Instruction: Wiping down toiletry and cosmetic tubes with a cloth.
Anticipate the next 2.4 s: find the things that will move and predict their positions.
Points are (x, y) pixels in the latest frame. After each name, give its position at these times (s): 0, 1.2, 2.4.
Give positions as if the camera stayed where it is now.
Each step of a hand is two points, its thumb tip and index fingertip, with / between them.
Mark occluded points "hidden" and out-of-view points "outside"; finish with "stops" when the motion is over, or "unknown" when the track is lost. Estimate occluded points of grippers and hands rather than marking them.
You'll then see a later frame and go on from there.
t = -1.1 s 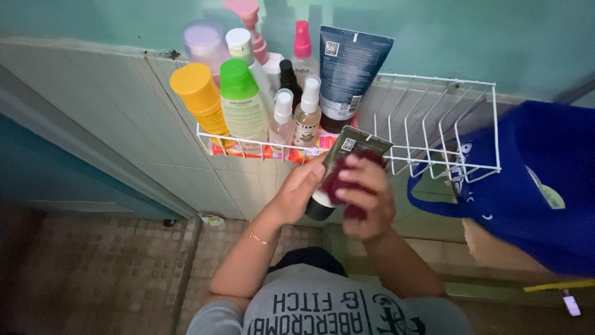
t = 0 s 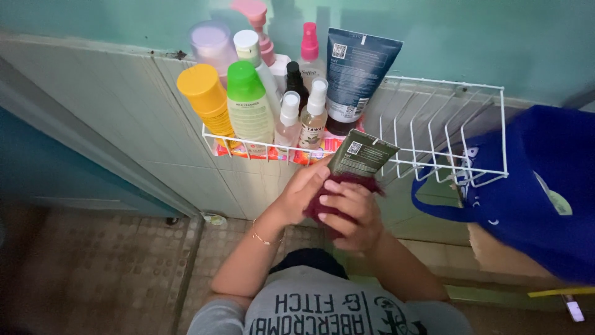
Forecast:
maroon cloth: (342, 200) (360, 172) (358, 169)
right hand: (326, 233)/(324, 215) (343, 190)/(351, 179) (351, 180)/(352, 173)

